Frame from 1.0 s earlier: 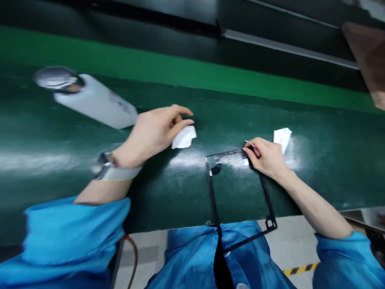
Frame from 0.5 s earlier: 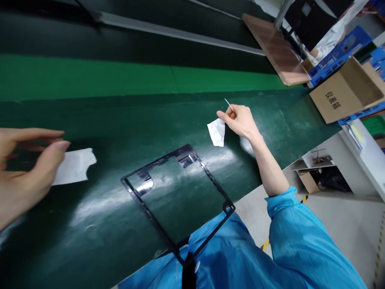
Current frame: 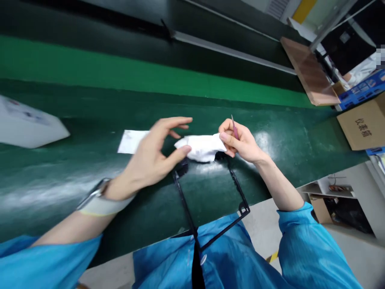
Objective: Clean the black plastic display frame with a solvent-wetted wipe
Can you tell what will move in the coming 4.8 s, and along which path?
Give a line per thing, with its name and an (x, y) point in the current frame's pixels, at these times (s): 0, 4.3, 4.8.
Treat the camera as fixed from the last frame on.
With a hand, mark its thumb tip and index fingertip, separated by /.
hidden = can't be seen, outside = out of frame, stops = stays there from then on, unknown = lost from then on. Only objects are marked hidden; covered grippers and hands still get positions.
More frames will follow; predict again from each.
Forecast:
stained white wipe scrap: (202, 148) hidden (179, 129)

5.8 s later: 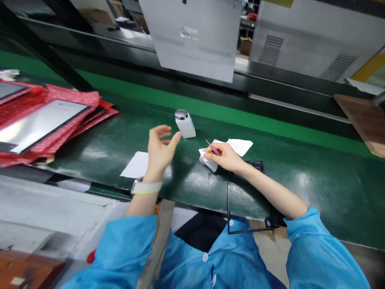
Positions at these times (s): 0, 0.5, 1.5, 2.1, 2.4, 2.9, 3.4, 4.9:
white solvent bottle with metal cap: (185, 124) (187, 135) (190, 143) (185, 137) (189, 141) (189, 139) (187, 137) (167, 134)
crumpled white wipe: (208, 160) (208, 182) (206, 182) (205, 183) (205, 183) (205, 183) (205, 183) (200, 169)
pink-handled tweezers: (214, 149) (214, 176) (218, 179) (218, 179) (218, 179) (217, 179) (217, 179) (220, 156)
left hand: (179, 132)/(174, 126) (194, 141)/(188, 129) (188, 145)/(194, 137) (193, 141)/(187, 130) (191, 140)/(193, 136) (189, 138)/(193, 134) (195, 141)/(187, 130) (193, 160)/(194, 158)
right hand: (199, 156)/(207, 158) (211, 178)/(212, 180) (213, 178)/(211, 180) (212, 178)/(211, 180) (212, 178)/(211, 180) (212, 178)/(210, 180) (212, 178)/(211, 181) (205, 161)/(214, 162)

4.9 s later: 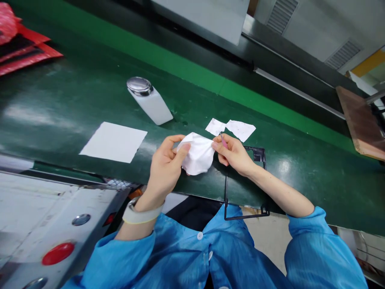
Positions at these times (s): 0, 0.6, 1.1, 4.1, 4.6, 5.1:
white solvent bottle with metal cap: (150, 102) (150, 102) (150, 102) hidden hidden (110, 89)
crumpled white wipe: (196, 153) (191, 156) (192, 159) (155, 114) (167, 116) (181, 119)
left hand: (188, 142)/(187, 139) (194, 152)/(190, 150) (202, 163)/(192, 158) unknown
right hand: (206, 146)/(213, 146) (208, 159)/(201, 143) (214, 156)/(198, 154) (165, 113)/(160, 117) unknown

